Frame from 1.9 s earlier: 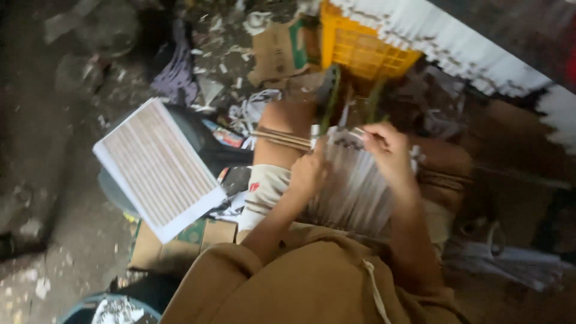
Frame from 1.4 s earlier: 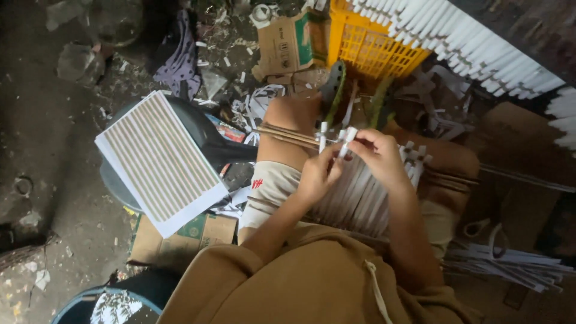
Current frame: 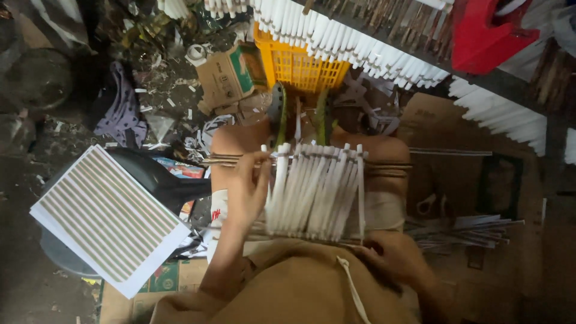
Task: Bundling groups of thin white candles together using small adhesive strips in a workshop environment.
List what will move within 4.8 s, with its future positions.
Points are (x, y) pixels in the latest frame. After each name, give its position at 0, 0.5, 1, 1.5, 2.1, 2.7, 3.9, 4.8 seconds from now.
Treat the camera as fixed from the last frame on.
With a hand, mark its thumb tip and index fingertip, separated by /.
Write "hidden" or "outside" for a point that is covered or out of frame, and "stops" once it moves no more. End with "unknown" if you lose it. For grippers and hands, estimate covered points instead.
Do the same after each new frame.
bunch of thin white candles: (315, 192) (326, 189) (400, 63) outside outside outside stops
long thin wooden stick: (297, 239) (213, 137) hidden hidden hidden hidden hidden hidden
drinking glass with red flower print: hidden hidden hidden hidden hidden outside hidden (438, 197)
left hand: (264, 164)/(268, 155) (338, 216)/(325, 167) (289, 148)/(292, 142) (291, 146)/(293, 144) (291, 145)/(294, 146) (288, 144)/(295, 146) (290, 150)/(294, 148) (291, 152)/(296, 150)
right hand: (358, 249)/(370, 253) (359, 206)/(365, 211) unknown

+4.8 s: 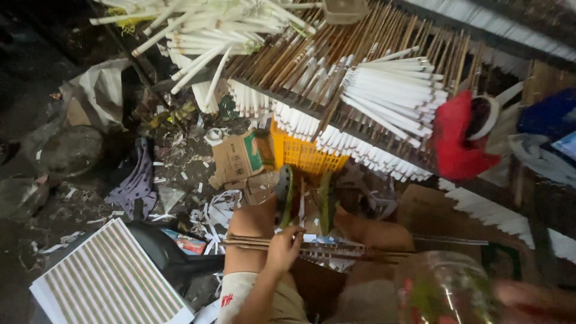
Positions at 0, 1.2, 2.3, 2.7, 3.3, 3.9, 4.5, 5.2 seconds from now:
bunch of thin white candles: (393, 95) (393, 95) (393, 89) (378, 76) (386, 93) stops
bunch of brown wooden sticks: (320, 250) (321, 250) (314, 253) (309, 253) (309, 252) (304, 256) (302, 255) (300, 252)
drinking glass with red flower print: (443, 290) (273, 46) stops
left hand: (300, 233)/(304, 231) (301, 234)/(306, 233) (302, 234)/(305, 235) (302, 235)/(307, 234) (291, 246)/(290, 239) (336, 62)/(331, 64) (322, 3)/outside (312, 199)/(301, 201)
right hand: (514, 323)/(484, 281) (298, 79)/(323, 49) (324, 69)/(353, 60) (334, 99)/(354, 72) (375, 230)/(377, 222) (358, 255)/(359, 247) unknown

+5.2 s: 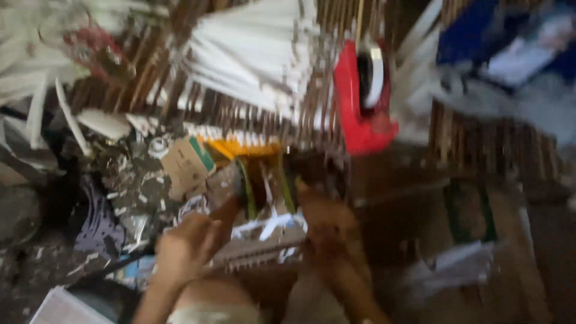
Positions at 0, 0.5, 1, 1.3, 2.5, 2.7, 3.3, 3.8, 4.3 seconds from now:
left hand: (215, 229)/(208, 233) (216, 285)/(214, 274) (229, 317)/(224, 320) (231, 275)/(228, 263) (228, 268)/(225, 258) (228, 269)/(225, 258) (223, 272)/(216, 258) (244, 289)/(260, 282) (233, 280)/(256, 267)
right hand: (308, 224)/(303, 206) (309, 263)/(323, 258) (367, 300)/(365, 299) (406, 145)/(405, 127) (381, 92)/(405, 65) (373, 81)/(397, 52) (353, 179)/(361, 167) (257, 298)/(262, 312) (264, 286)/(275, 290)

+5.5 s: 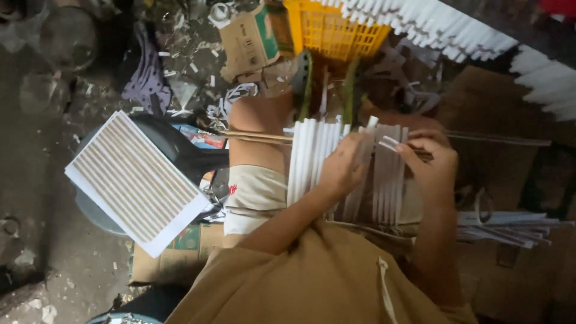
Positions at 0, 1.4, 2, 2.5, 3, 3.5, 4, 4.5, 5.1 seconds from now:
small paper label strip: (389, 143) (364, 160) (340, 149) hidden hidden hidden hidden hidden hidden
small paper label strip: hidden hidden hidden (405, 137) (381, 141) (367, 149) (371, 152) (358, 158) (347, 149)
left hand: (360, 161)/(367, 131) (372, 158)/(389, 157) (324, 131)/(340, 124) (357, 167)/(360, 156) (372, 162)/(373, 141) (370, 163)/(357, 143) (377, 165)/(369, 150) (369, 175)/(365, 158) (342, 143)/(324, 160)
right hand: (392, 145)/(403, 144) (341, 168)/(362, 113) (337, 160)/(355, 115) (407, 135)/(405, 132) (386, 139)/(388, 132) (377, 150)/(379, 148) (374, 152)/(378, 147) (363, 156)/(367, 139) outside

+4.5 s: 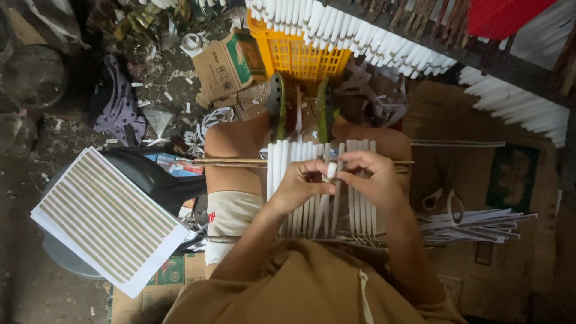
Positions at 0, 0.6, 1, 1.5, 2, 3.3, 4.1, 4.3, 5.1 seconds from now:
small paper label strip: (330, 175) (320, 166) hidden hidden hidden (316, 166) hidden hidden hidden
small paper label strip: hidden hidden hidden hidden hidden hidden (380, 153) (375, 158) (347, 168)
left hand: (342, 190)/(337, 174) (315, 162)/(300, 179) (307, 156)/(303, 172) (313, 162)/(310, 160) (313, 164)/(313, 162) (324, 183)/(326, 146) (340, 185)/(342, 156) (341, 173)/(347, 146) (354, 183)/(347, 165)
right hand: (335, 172)/(338, 156) (550, 26)/outside outside (532, 17)/(523, 31) outside (312, 176)/(323, 178) (382, 156)/(379, 158) (381, 160)/(386, 159) (346, 169)/(357, 168)

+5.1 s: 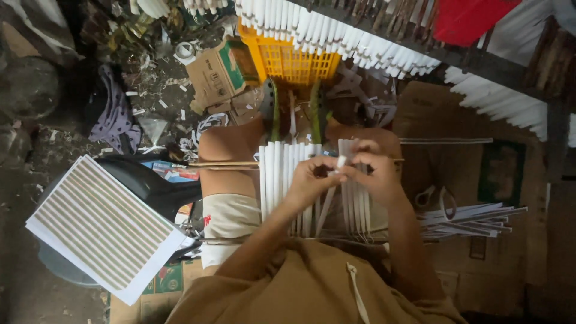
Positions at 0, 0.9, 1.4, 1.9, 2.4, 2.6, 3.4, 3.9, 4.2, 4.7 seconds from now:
small paper label strip: (340, 167) (312, 158) hidden hidden hidden hidden hidden hidden hidden hidden
small paper label strip: hidden hidden hidden (384, 161) (361, 156) (358, 160) (345, 173) hidden hidden hidden
left hand: (347, 182)/(341, 164) (299, 152)/(310, 134) (303, 151)/(320, 146) (343, 190)/(341, 153) (351, 178)/(351, 153) (351, 183)/(351, 161) (351, 179)/(357, 173) (318, 155)/(318, 169) (324, 159)/(324, 175) (325, 160)/(321, 173)
right hand: (339, 168)/(351, 167) (311, 178)/(324, 134) (322, 168)/(323, 155) (383, 160)/(382, 157) (364, 158)/(367, 152) (360, 160)/(363, 153) (343, 178)/(350, 168) (513, 40)/(538, 14) outside/(510, 5) (531, 4)/(526, 11)

